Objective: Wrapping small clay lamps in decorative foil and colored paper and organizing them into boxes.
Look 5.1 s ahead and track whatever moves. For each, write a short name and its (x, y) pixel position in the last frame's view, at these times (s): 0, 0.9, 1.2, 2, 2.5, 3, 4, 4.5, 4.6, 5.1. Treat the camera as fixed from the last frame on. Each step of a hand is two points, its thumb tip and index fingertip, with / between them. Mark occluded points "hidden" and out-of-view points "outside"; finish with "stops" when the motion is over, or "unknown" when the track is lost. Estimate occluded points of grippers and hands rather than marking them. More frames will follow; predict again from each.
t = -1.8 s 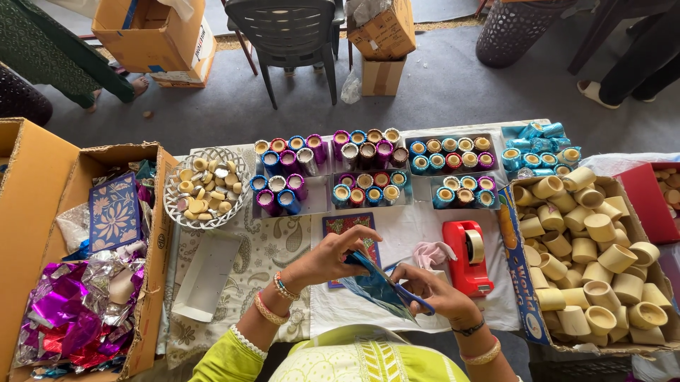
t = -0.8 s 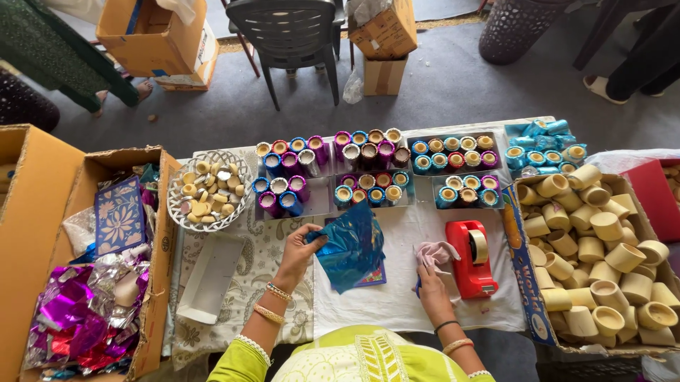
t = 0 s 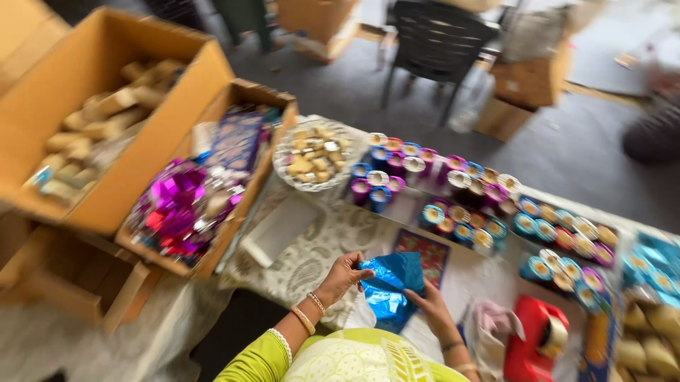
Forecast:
blue foil sheet with silver back: (391, 286) (389, 277) (421, 290) (416, 300) (403, 302) (420, 306) (427, 274) (423, 286) (424, 291) (423, 312)
left hand: (373, 272)/(363, 269) (263, 263)/(258, 249) (185, 259)/(187, 260) (213, 261)/(210, 262) (254, 236)/(261, 225) (265, 242)/(267, 228) (412, 273)/(414, 255) (396, 288)/(394, 257) (402, 279)/(403, 248) (430, 278)/(433, 271)
right hand: (405, 292)/(405, 277) (396, 274)/(397, 259) (431, 290)/(436, 282) (420, 305)/(420, 296) (420, 312)/(418, 299) (433, 310)/(446, 298) (450, 300)/(470, 285) (446, 302)/(464, 288) (443, 304)/(458, 287) (451, 316)/(455, 295)

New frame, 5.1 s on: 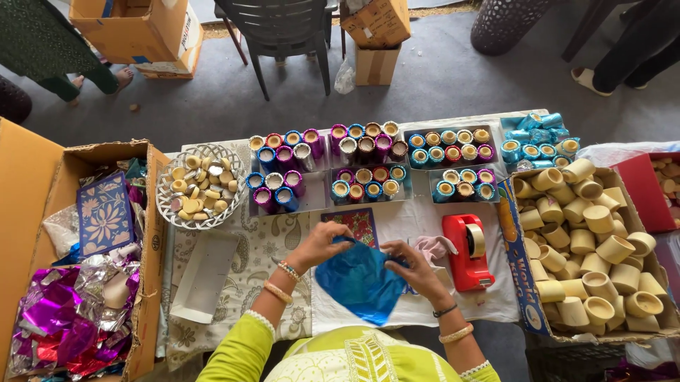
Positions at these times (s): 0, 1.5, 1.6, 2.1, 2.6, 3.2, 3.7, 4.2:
blue foil sheet with silver back: (359, 279) (346, 283) (346, 284) (342, 279) (345, 287) (354, 278) (365, 281) (343, 266)
left hand: (352, 247)/(351, 239) (351, 253)/(351, 256) (350, 251)/(350, 255) (352, 255)/(350, 259) (354, 255)/(353, 259) (364, 258)/(362, 260) (359, 251)/(358, 251) (336, 237)/(334, 239)
right hand: (383, 269)/(379, 250) (362, 257)/(360, 252) (363, 257)/(362, 252) (362, 258)/(360, 252) (368, 265)/(369, 262) (384, 272)/(386, 254) (411, 276)/(413, 273) (489, 302)/(492, 300)

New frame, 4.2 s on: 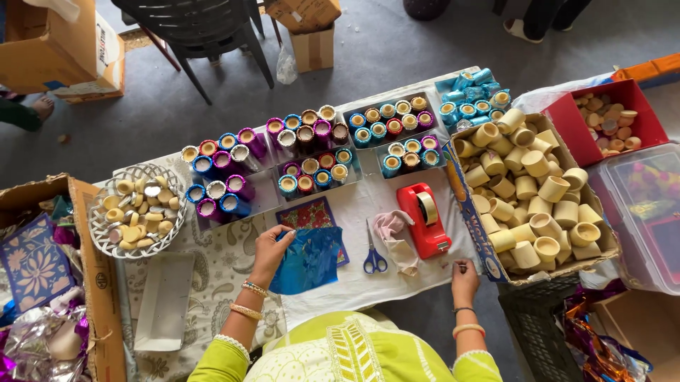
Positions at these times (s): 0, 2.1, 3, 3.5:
blue foil sheet with silver back: (307, 259) (272, 263) (293, 261) (307, 239)
left hand: (294, 232)/(294, 234) (267, 246)/(268, 247) (281, 236)/(282, 239) (275, 232)/(274, 228)

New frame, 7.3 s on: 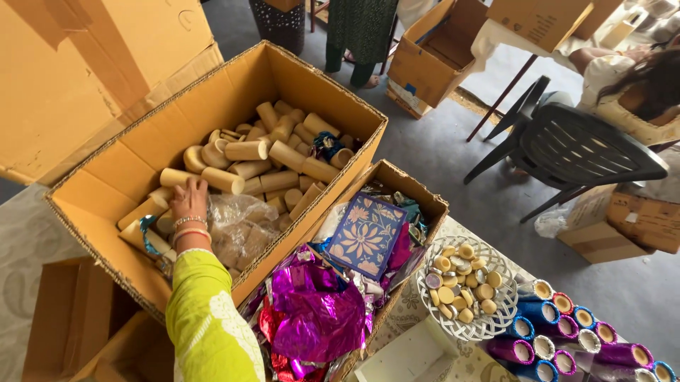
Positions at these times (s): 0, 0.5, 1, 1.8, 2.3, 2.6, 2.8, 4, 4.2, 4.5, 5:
wide beige clay lamp: hidden (176, 183) (396, 309) outside outside outside outside outside outside outside outside
left hand: (200, 192)/(202, 189) (178, 176)/(158, 167) (396, 300)/(407, 287) outside outside outside outside outside outside outside outside

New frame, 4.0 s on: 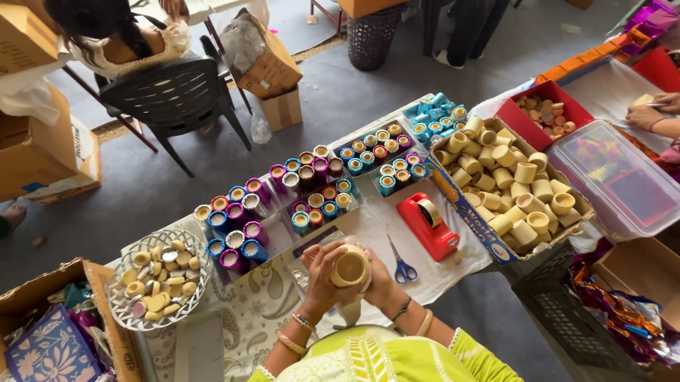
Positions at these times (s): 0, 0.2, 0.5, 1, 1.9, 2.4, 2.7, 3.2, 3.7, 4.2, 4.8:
pink cloth: (353, 300) (362, 303) (407, 251) stops
wide beige clay lamp: (348, 268) (345, 270) (329, 276) (334, 280) (341, 274) stops
small beige clay lamp: hidden hidden hidden hidden hidden (474, 192) (405, 215) (334, 266) (344, 265) stops
left hand: (362, 284)/(343, 249) (357, 282)/(341, 252) (345, 289)/(327, 261) (348, 287)/(337, 263) (352, 287)/(336, 258) (336, 292)/(319, 271) (333, 298)/(322, 279) (331, 303)/(325, 290) (351, 277)/(336, 255) (350, 278)/(337, 255) (351, 285)/(327, 251)
right hand: (367, 243)/(344, 245) (371, 253)/(352, 261) (408, 235)/(402, 243) (480, 199)/(471, 189) (470, 190)/(468, 185) (470, 204)/(465, 185) (407, 224)/(402, 204) (339, 281)/(330, 254) (372, 275)/(364, 256) (407, 270)/(406, 253) (411, 277)/(410, 251)

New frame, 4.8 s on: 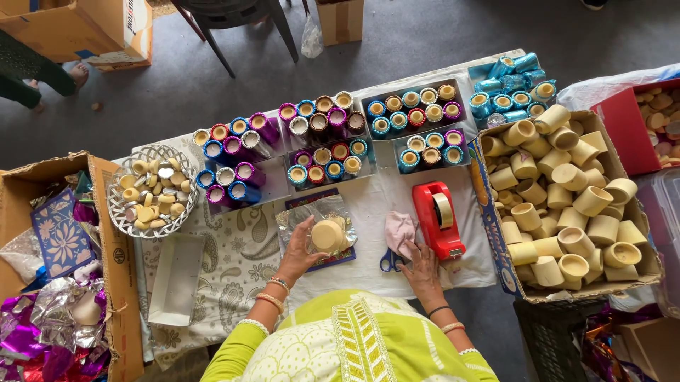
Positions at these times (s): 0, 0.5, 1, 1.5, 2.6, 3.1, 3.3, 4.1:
pink cloth: (401, 232) (401, 232) (401, 232) (401, 232) (337, 212) (349, 222) (365, 248) (390, 265)
small beige clay lamp: (325, 236) (323, 233) (324, 234) (325, 236) (333, 240) (340, 244) (344, 236) (379, 237)
left hand: (329, 257)/(314, 217) (325, 246)/(328, 221) (326, 250)/(317, 222) (327, 250)/(322, 223) (347, 249)/(335, 220) (348, 264)/(343, 240) (350, 254)/(344, 222) (384, 254)/(377, 222)
right hand: (399, 267)/(407, 241) (399, 265)/(406, 242) (400, 264)/(406, 242) (402, 258)/(406, 240) (341, 243)/(339, 230) (346, 249)/(345, 243) (363, 225)/(355, 228) (395, 225)/(387, 241)

